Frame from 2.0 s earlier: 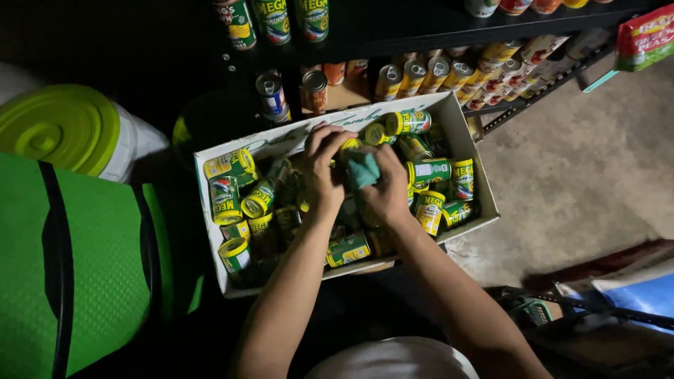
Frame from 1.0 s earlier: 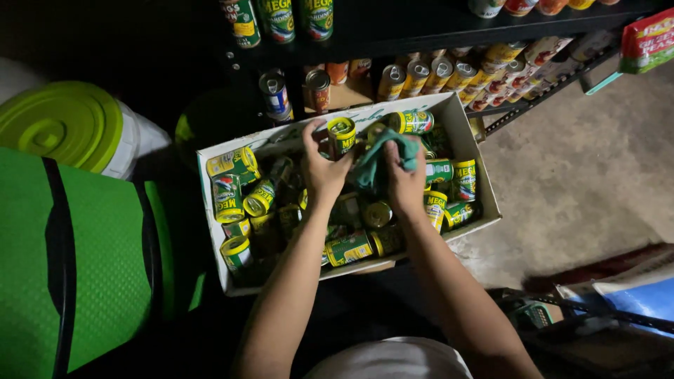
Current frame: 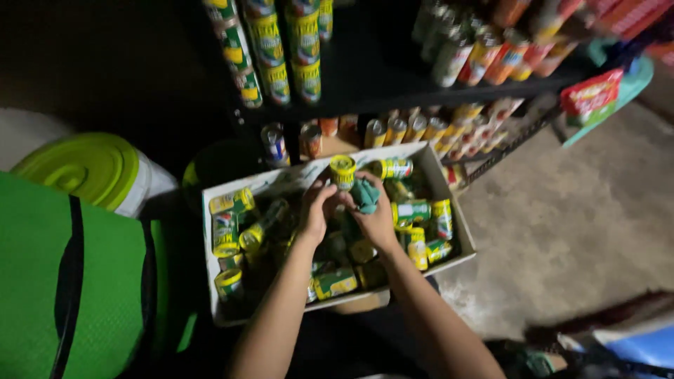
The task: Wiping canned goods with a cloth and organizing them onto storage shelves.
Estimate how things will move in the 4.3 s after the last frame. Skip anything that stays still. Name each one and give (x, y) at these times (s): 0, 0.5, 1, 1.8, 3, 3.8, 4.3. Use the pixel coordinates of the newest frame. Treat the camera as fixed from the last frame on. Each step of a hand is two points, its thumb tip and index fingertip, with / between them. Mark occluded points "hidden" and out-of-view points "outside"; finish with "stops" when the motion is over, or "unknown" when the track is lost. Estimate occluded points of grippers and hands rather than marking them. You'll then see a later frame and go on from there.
teal cleaning cloth: (364, 195) (409, 113) (393, 89) (425, 202) (356, 188) (352, 196) (356, 198)
green and yellow Mega sardine can: (342, 174) (391, 85) (378, 72) (382, 83) stops
green and yellow Mega sardine can: (393, 168) (393, 168) (393, 168) (393, 168) (340, 206) (335, 210) (337, 211)
left hand: (336, 184)/(336, 172) (379, 110)/(365, 87) (372, 99)/(363, 71) (377, 193)/(393, 169) (333, 189)/(337, 193) (322, 183)/(335, 200) (333, 182)/(336, 196)
right hand: (340, 196)/(355, 175) (385, 115)/(405, 90) (383, 91)/(390, 74) (418, 195)/(425, 183) (357, 199)/(354, 188) (351, 213)/(354, 203) (352, 217)/(355, 200)

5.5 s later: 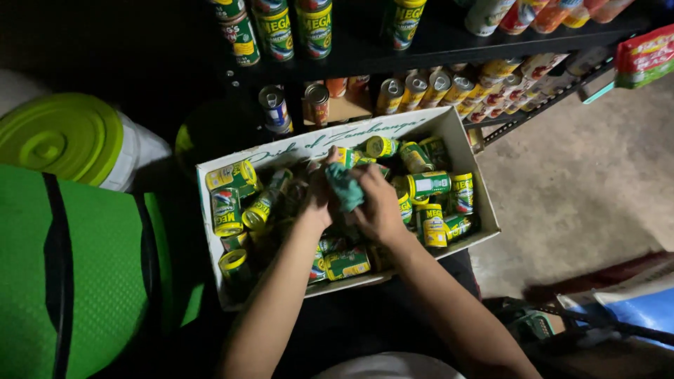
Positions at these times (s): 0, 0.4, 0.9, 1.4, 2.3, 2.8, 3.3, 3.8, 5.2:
teal cleaning cloth: (344, 186) (350, 187) (369, 171) (369, 172) (366, 179) (373, 176) (370, 175) (360, 181) (408, 161)
green and yellow Mega sardine can: (339, 166) (337, 168) (329, 160) (335, 159) (337, 165) (336, 165) (351, 167) (348, 165) (390, 140)
left hand: (335, 143)/(346, 150) (326, 143)/(335, 154) (307, 143)/(339, 149) (330, 137)/(319, 157) (337, 153)/(345, 163) (353, 163)/(338, 142) (358, 172)/(362, 149) (351, 167)/(351, 149) (374, 172)/(360, 133)
right hand: (349, 200)/(355, 177) (355, 193)/(363, 167) (363, 189)/(368, 175) (360, 185)/(375, 179) (362, 193)/(367, 171) (372, 186)/(377, 171) (370, 189)/(379, 169) (359, 196)/(369, 175) (387, 161)/(401, 129)

